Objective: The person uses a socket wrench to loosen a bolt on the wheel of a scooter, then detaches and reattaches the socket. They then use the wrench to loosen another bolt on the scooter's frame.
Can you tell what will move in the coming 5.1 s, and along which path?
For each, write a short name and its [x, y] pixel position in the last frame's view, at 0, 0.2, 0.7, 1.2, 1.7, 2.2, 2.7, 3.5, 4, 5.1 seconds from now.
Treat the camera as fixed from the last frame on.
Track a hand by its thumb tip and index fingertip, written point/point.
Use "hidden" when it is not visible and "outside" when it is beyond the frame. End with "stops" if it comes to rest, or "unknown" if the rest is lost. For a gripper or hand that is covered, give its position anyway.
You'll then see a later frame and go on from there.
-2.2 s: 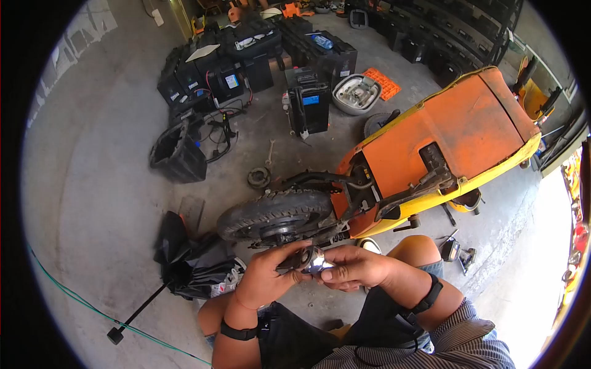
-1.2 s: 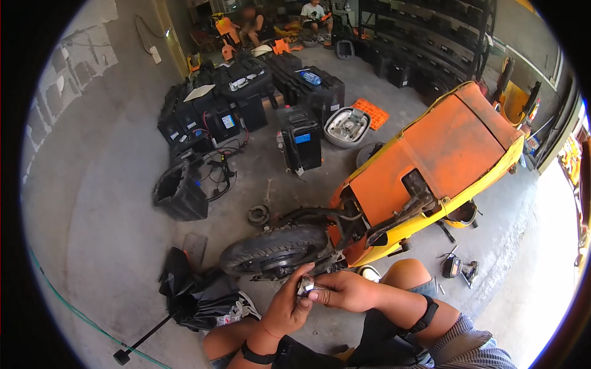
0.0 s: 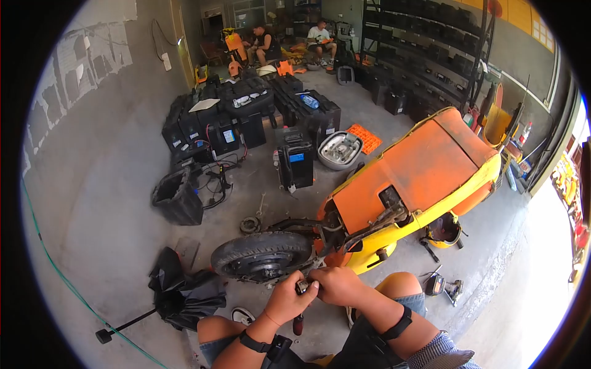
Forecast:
chrome ratchet socket wrench with red handle: [300, 300] [299, 285] [293, 278] [296, 284] [296, 284] [299, 293] [318, 298] [299, 290] [292, 293] [318, 298]
left hand: [315, 285]/[308, 287] [293, 261]/[295, 263] [261, 257]/[267, 259] [278, 263]/[269, 265] [272, 254]/[271, 259] [276, 265]/[275, 270] [289, 265]/[282, 281] [267, 261]/[268, 266] [262, 262]/[263, 267] [292, 270]/[294, 275]
right hand: [318, 292]/[315, 281] [312, 275]/[310, 247] [311, 287]/[314, 281] [314, 286]/[314, 284] [310, 283]/[312, 281] [316, 291]/[318, 289] [334, 291]/[334, 288] [314, 288]/[313, 286] [307, 292]/[305, 291] [334, 300]/[327, 289]

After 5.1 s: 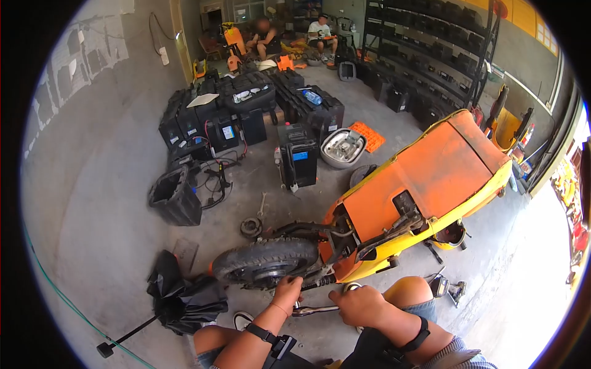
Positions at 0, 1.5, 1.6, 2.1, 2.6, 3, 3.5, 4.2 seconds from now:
chrome ratchet socket wrench with red handle: [329, 308] [328, 306] [329, 307] [327, 320] [314, 315] stops
left hand: [300, 279]/[301, 283] [302, 289]/[295, 290] [305, 290]/[298, 292] [310, 311]/[300, 307] [295, 307]/[282, 300] [296, 301]/[284, 295] [301, 304]/[290, 300] [296, 308]/[291, 307]
right hand: [347, 311]/[339, 300] [338, 312]/[337, 303] [340, 311]/[339, 303] [341, 320]/[336, 316] [331, 315]/[328, 312] stops

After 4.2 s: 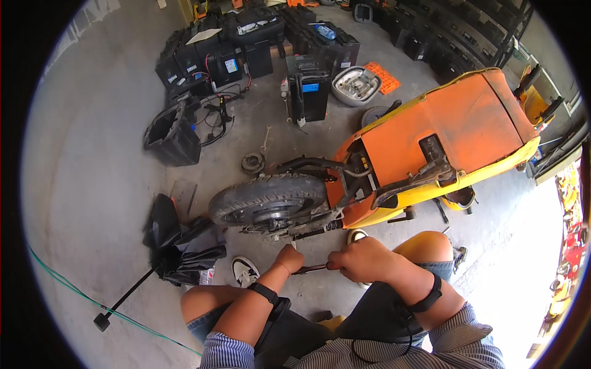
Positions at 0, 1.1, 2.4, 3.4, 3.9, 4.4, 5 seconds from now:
chrome ratchet socket wrench with red handle: [321, 267] [310, 261] [324, 256] [322, 257] [322, 256] [319, 259] [304, 262]
left hand: [299, 255]/[293, 253] [294, 246]/[289, 246] [295, 244]/[286, 242] stops
right hand: [344, 267]/[338, 264] [331, 262]/[326, 257] [340, 261]/[344, 256] [343, 263]/[344, 258] [337, 260]/[342, 254] [337, 262]/[337, 258] [292, 271]/[297, 263]

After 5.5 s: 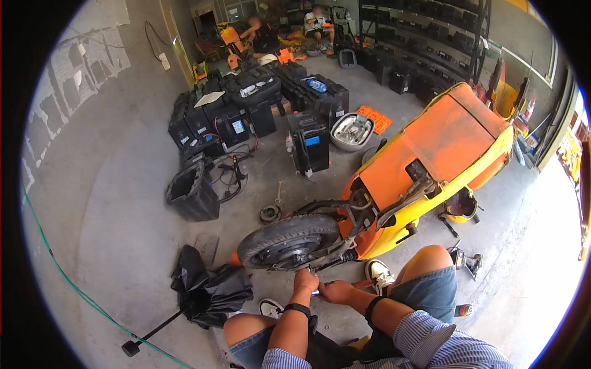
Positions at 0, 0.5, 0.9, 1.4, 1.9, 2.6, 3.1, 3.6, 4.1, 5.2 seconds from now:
chrome ratchet socket wrench with red handle: [325, 291] [324, 292] [324, 291] [333, 287] [344, 281] stops
left hand: [317, 275]/[309, 275] [316, 275]/[310, 275] [317, 274]/[309, 274] [315, 276]/[309, 275] [318, 273]/[310, 271] [313, 280]/[315, 285] [310, 287]/[318, 286] stops
right hand: [317, 298]/[323, 289] [318, 298]/[324, 293] [322, 298]/[325, 292] [348, 284]/[348, 281] [367, 279]/[370, 275] [358, 281]/[365, 276] [365, 276]/[370, 271] [363, 278]/[368, 274] stops

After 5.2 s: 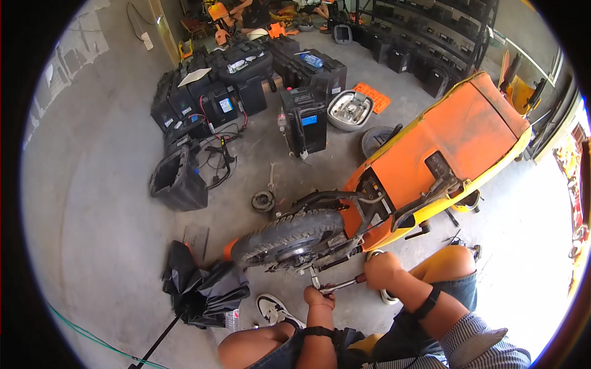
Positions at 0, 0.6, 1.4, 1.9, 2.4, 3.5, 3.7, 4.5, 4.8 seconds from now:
chrome ratchet socket wrench with red handle: [347, 283] [350, 280] [339, 294] [344, 300] [361, 290] [360, 291] [361, 290] [356, 298] [353, 297]
left hand: [314, 286]/[321, 285] [314, 284]/[321, 284] [304, 291]/[317, 293] [321, 283]/[323, 287] [326, 277]/[323, 268] [314, 274]/[313, 264] [325, 278]/[323, 268] stops
right hand: [371, 279]/[375, 276] [370, 275]/[371, 271] [365, 289]/[366, 287] [374, 295]/[376, 295] [390, 305]/[378, 296] [386, 308]/[377, 301] [389, 307]/[379, 300] [374, 305]/[367, 296] [371, 303]/[365, 295]

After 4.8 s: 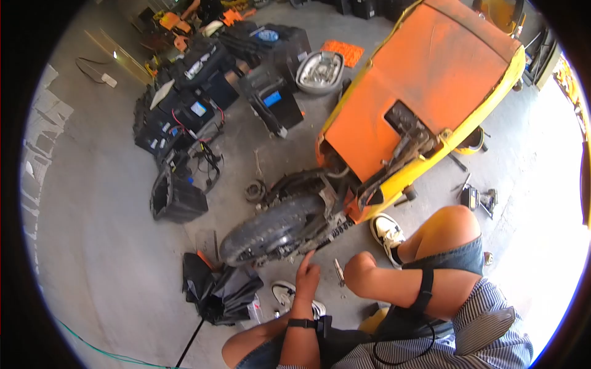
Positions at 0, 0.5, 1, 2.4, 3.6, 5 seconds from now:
chrome ratchet socket wrench with red handle: [343, 280] [340, 284] [343, 284] [303, 293] [289, 299] [313, 272]
left hand: [316, 266]/[314, 251] [293, 256]/[294, 250] [289, 263]/[284, 255] [214, 266]/[236, 262] [256, 262]/[262, 250] [280, 245]/[280, 236]
right hand: [362, 285]/[356, 276] [367, 288]/[358, 280] [370, 283]/[368, 281] [349, 278]/[333, 272] [279, 315]/[301, 297] [298, 290]/[312, 268]

